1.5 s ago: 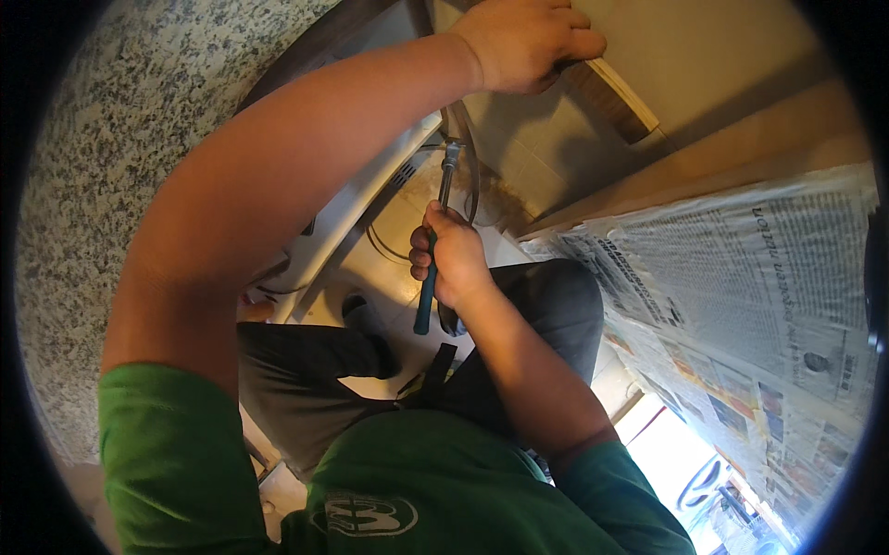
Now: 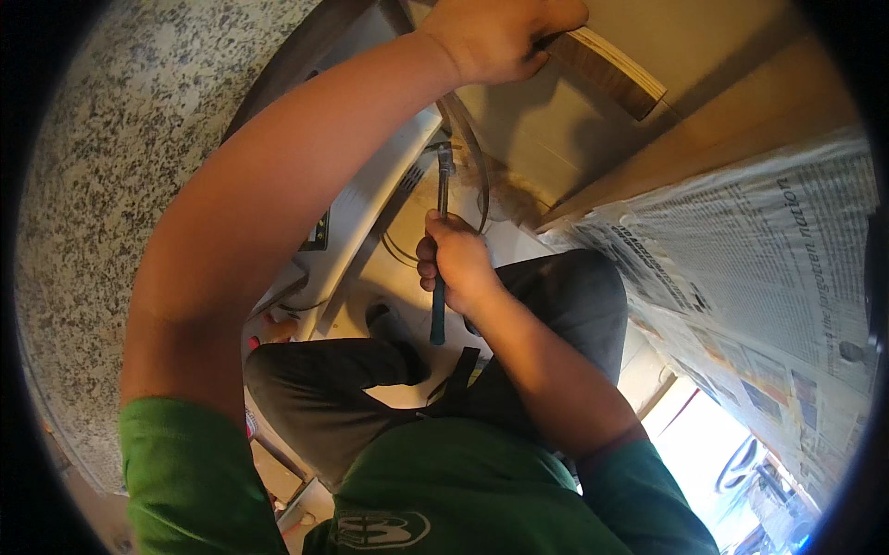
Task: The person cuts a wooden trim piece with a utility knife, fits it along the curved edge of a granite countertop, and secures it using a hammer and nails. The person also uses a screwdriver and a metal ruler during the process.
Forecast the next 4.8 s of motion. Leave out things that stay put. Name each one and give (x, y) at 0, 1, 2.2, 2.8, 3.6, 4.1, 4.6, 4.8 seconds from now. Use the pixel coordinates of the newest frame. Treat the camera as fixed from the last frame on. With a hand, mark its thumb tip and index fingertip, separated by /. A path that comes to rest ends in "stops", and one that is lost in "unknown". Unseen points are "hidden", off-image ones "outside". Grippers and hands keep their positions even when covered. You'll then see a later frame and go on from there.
claw hammer with teal grip: (442, 236) (442, 236) (371, 278) (361, 287) (364, 285) (364, 284) (366, 284) (372, 281)
wooden block: (581, 53) (587, 78) (367, 320) (354, 319) (359, 315) (361, 317) (363, 317) (368, 318)
left hand: (553, 52)/(574, 34) (567, 69)/(588, 58) (391, 318)/(386, 299) (368, 308)/(372, 296) (373, 306)/(374, 295) (373, 306)/(375, 296) (376, 307)/(376, 294) (383, 309)/(380, 295)
right hand: (429, 210)/(432, 228) (429, 212)/(430, 229) (363, 248)/(366, 272) (352, 2)/outside outside (345, 15)/outside (348, 45)/(387, 16) (387, 215)/(394, 220)

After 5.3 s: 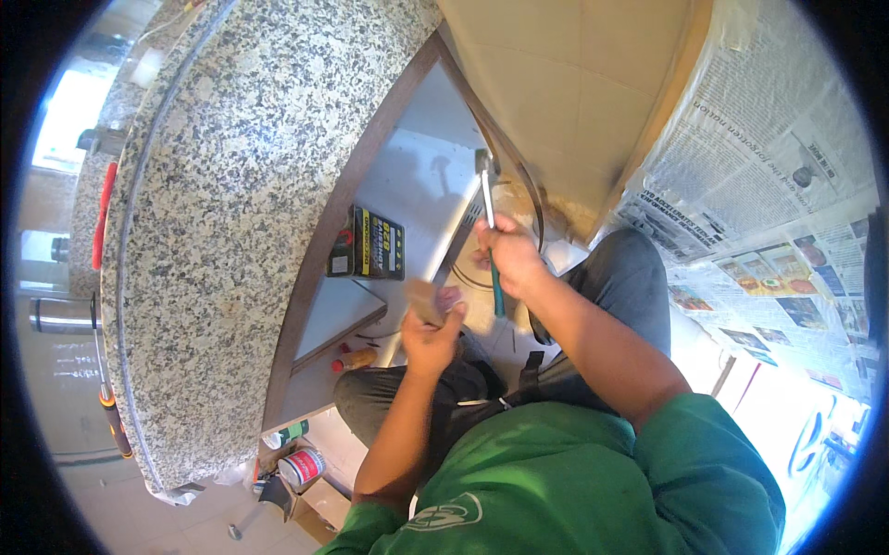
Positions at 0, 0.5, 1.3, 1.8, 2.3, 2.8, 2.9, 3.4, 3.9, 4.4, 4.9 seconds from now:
claw hammer with teal grip: (492, 230) (464, 123) (450, 119) (447, 118) (444, 113) (447, 112) (448, 115) (433, 103) (459, 120) (511, 251) (517, 358)
wooden block: (429, 308) (423, 324) (430, 322) (428, 322) (429, 319) (428, 316) (427, 317) (427, 318) (427, 316) (448, 325) (424, 356)
left hand: (460, 306)/(449, 297) (445, 320)/(435, 322) (450, 320)/(441, 321) (450, 320)/(441, 321) (450, 319)/(439, 319) (451, 318)/(439, 317) (449, 318)/(437, 315) (448, 317)/(436, 315) (448, 318)/(435, 312) (467, 322)/(462, 295) (452, 352)/(442, 328)
right hand: (475, 221)/(471, 230) (464, 103)/(448, 123) (455, 93)/(439, 109) (451, 91)/(437, 105) (446, 87)/(432, 101) (445, 87)/(431, 99) (444, 85)/(431, 100) (435, 72)/(424, 89) (457, 87)/(446, 106) (511, 231)/(504, 232) (629, 333)/(566, 312)

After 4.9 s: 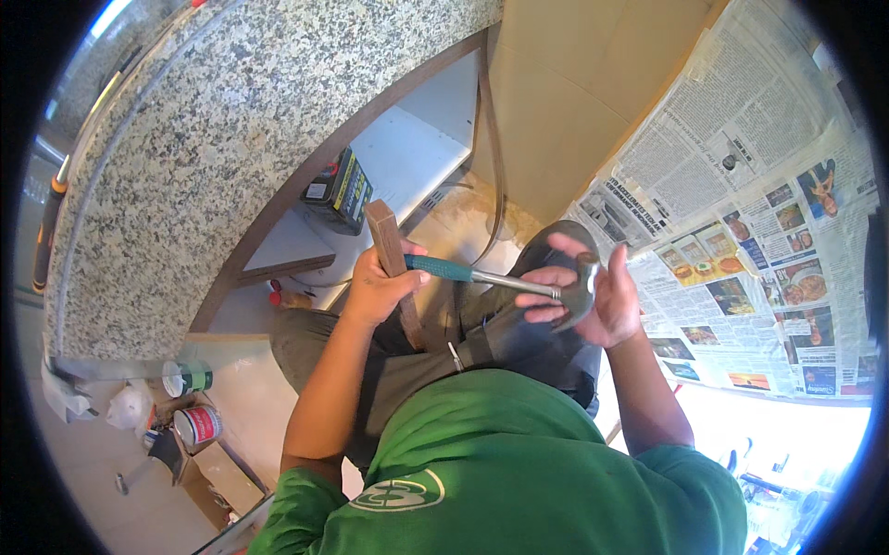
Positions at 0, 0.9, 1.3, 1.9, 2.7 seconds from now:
claw hammer with teal grip: (493, 277) (541, 89) (538, 76) (537, 107) (523, 202)
wooden block: (396, 272) (383, 254) (380, 252) (376, 254) (390, 237)
left hand: (425, 272)/(419, 250) (398, 267)/(389, 248) (398, 266)/(390, 250) (396, 266)/(388, 251) (431, 241)/(392, 173)
right hand: (602, 250)/(544, 243) (564, 99)/(564, 104) (555, 82)/(557, 88) (569, 116)/(566, 118) (589, 194)/(583, 201)

